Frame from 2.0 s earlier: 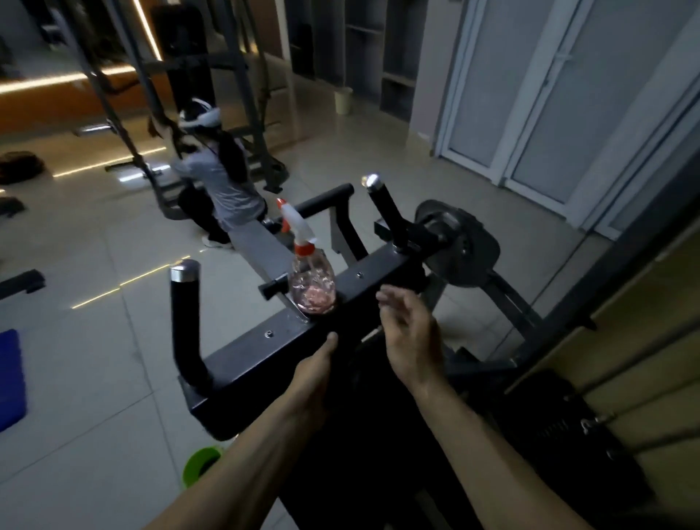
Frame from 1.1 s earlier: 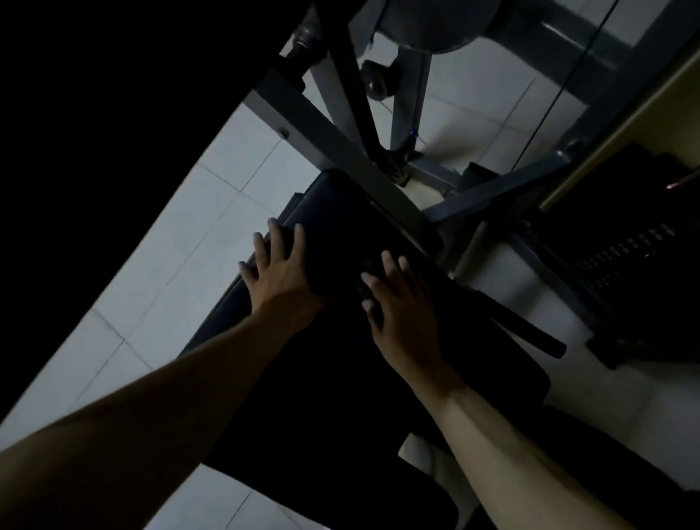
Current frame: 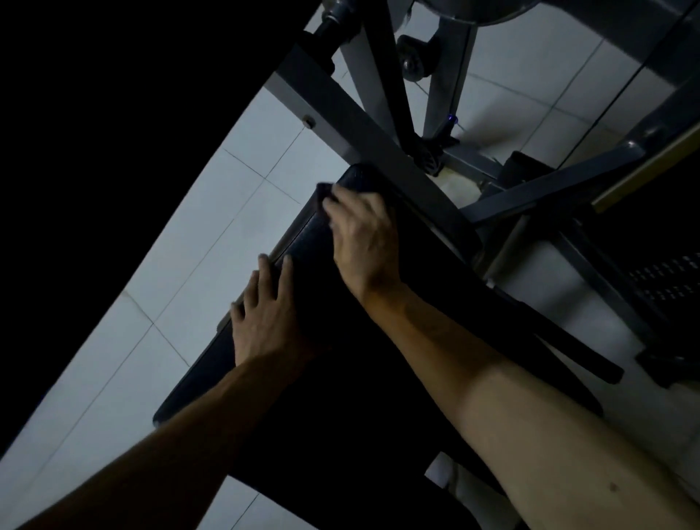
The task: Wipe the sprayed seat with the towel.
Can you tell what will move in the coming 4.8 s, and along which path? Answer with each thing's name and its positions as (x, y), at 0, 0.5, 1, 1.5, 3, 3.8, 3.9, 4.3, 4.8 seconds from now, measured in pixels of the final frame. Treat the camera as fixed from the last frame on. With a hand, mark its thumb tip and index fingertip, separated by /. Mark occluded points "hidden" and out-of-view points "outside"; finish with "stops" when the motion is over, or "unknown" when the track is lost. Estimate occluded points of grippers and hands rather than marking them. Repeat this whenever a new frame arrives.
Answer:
small dark towel: (327, 199) (306, 207) (320, 257) (348, 276) (418, 328) (500, 291) (502, 293) (510, 311) (532, 320)
left hand: (342, 335)/(285, 250) (329, 331)/(283, 257) (322, 332)/(282, 258) (333, 341)/(283, 261) (390, 346)/(345, 277) (432, 382)/(400, 299) (445, 398)/(414, 305) stops
right hand: (339, 218)/(329, 199) (317, 227)/(309, 214) (332, 273)/(319, 253) (366, 304)/(352, 277) (414, 348)/(402, 322) (499, 308)/(495, 283) (497, 315)/(497, 289) (503, 329)/(499, 302) (527, 343)/(529, 320)

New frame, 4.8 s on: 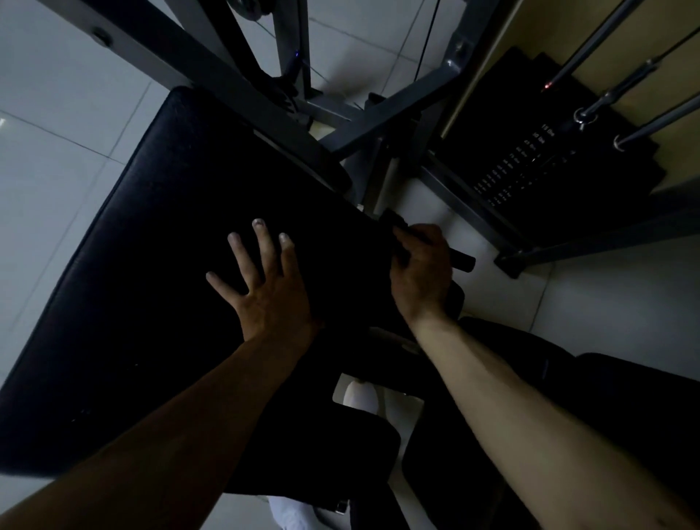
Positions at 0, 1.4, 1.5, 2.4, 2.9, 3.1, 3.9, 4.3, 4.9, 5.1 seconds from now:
small dark towel: (395, 227) (463, 284) (457, 293) (409, 263) (347, 226) (256, 282) (234, 238) (198, 202) (157, 210) (176, 104)
left hand: (334, 316)/(280, 235) (351, 333)/(350, 260) (353, 332)/(350, 259) (349, 325)/(350, 257) (243, 313)/(172, 242) (242, 298)/(171, 240) (211, 308)/(130, 244) (192, 331)/(105, 251) (191, 334)/(104, 252) (197, 329)/(96, 252)
right hand: (395, 250)/(392, 228) (471, 314)/(470, 304) (461, 331)/(459, 319) (402, 265)/(401, 258) (338, 248)/(336, 222) (264, 301)/(246, 276) (242, 272)/(233, 249) (212, 242)/(194, 208) (180, 225)/(155, 212) (190, 149)/(171, 117)

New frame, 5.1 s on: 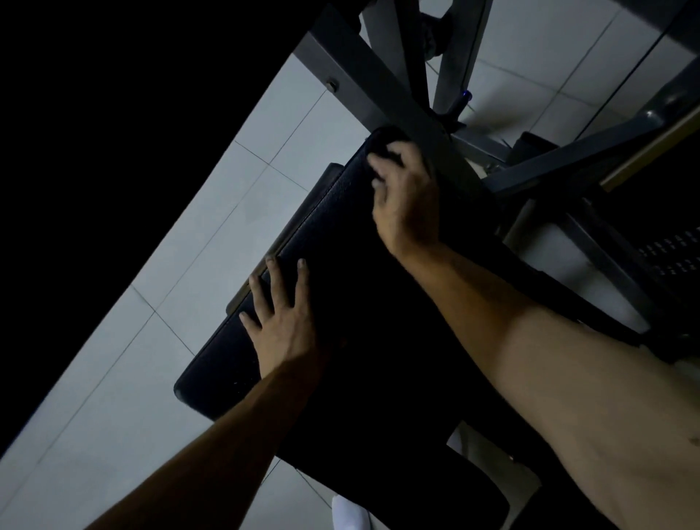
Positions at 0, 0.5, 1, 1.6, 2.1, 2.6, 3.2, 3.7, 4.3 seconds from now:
small dark towel: (383, 145) (347, 154) (382, 187) (310, 290) (323, 313) (337, 351) (381, 331) (394, 362) (422, 368)
left hand: (350, 337)/(296, 256) (342, 335)/(262, 269) (355, 353)/(278, 289) (347, 360)/(288, 299) (345, 357)/(288, 297) (342, 357)/(290, 298) (379, 383)/(341, 316) (371, 369)/(343, 314) (394, 388)/(345, 317)
right hand: (383, 182)/(375, 155) (362, 184)/(347, 158) (404, 217)/(393, 189) (342, 307)/(316, 294) (348, 337)/(329, 322) (348, 381)/(332, 361) (376, 346)/(369, 324) (375, 377)/(376, 348) (421, 390)/(408, 359)

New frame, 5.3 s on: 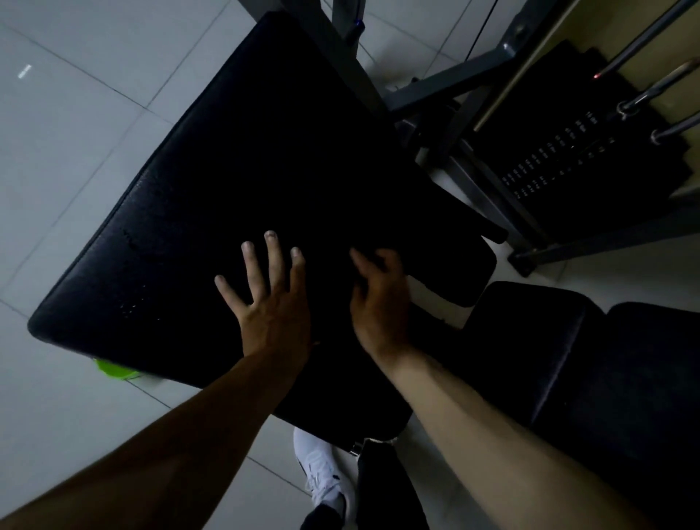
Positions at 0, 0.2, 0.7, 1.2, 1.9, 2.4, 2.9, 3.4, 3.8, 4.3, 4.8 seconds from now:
small dark towel: (366, 263) (357, 257) (310, 304) (240, 280) (221, 181) (186, 162) (108, 214) (125, 262) (156, 264) (205, 290) (229, 323)
left hand: (322, 338)/(290, 247) (319, 337)/(289, 246) (286, 323)/(252, 260) (227, 343)/(124, 273) (227, 343)/(122, 274) (225, 343)/(120, 275) (227, 339)/(119, 275) (227, 340)/(121, 278) (226, 342)/(120, 276) (226, 341)/(122, 276) (221, 346)/(146, 292)
right hand: (354, 278)/(352, 244) (354, 269)/(340, 249) (300, 320)/(289, 296) (259, 306)/(234, 278) (251, 199)/(230, 170) (218, 187)/(200, 160) (128, 235)/(108, 220) (149, 277)/(131, 268) (189, 280)/(161, 264) (233, 312)/(213, 289) (251, 344)/(228, 324)

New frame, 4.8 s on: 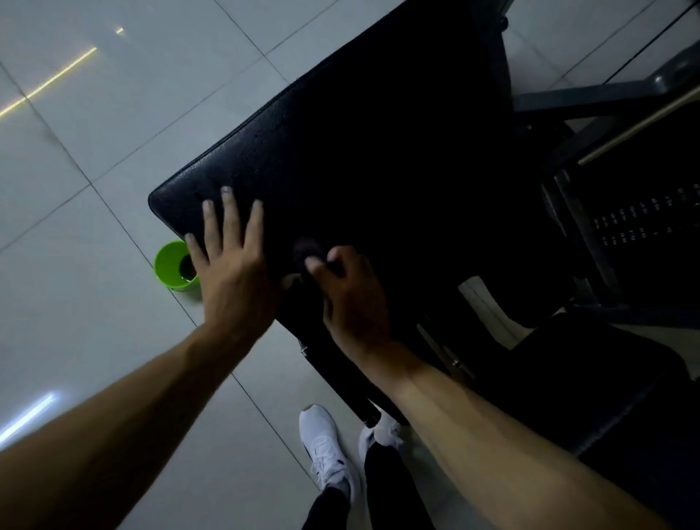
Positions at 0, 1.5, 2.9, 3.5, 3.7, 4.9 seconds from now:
small dark towel: (310, 256) (412, 313) (266, 147) (255, 107) (148, 198) (170, 164)
left hand: (294, 274)/(252, 201) (341, 345)/(327, 274) (219, 220)/(151, 189) (217, 221)/(150, 188) (209, 223)/(147, 197) (156, 233)/(185, 229)
right hand: (322, 281)/(309, 256) (405, 321)/(403, 297) (295, 162)/(274, 131) (273, 123)/(258, 94) (168, 199)/(140, 184) (195, 157)/(165, 141)

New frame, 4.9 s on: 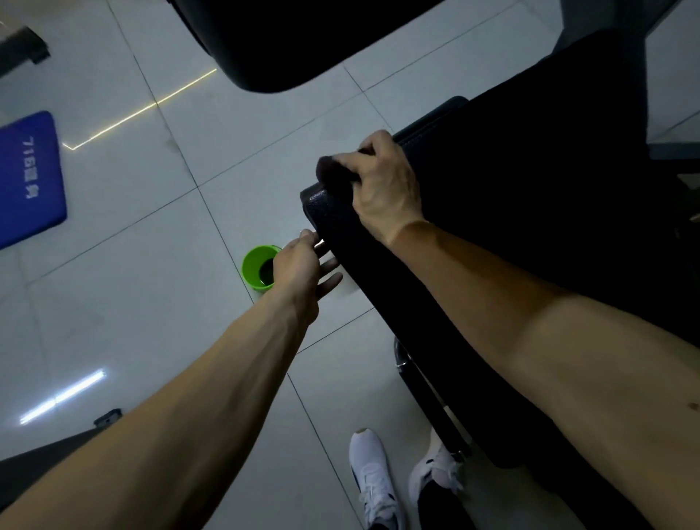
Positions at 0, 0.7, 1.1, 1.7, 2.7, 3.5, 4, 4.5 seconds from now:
small dark towel: (334, 174) (358, 251) (390, 223) (357, 286) (452, 279) (495, 360) (522, 372) (523, 391)
left hand: (305, 232)/(325, 232) (335, 236)/(324, 237) (342, 243)/(341, 256) (331, 258)/(356, 279) (394, 296)/(363, 298) (439, 366)/(446, 301) (454, 394)/(477, 328) (442, 392)/(475, 331)
right hand: (357, 169)/(334, 154) (385, 252)/(364, 239) (419, 238)/(401, 206) (371, 283)/(362, 270) (476, 285)/(464, 261) (499, 380)/(485, 353) (532, 403)/(513, 378) (525, 422)/(515, 391)

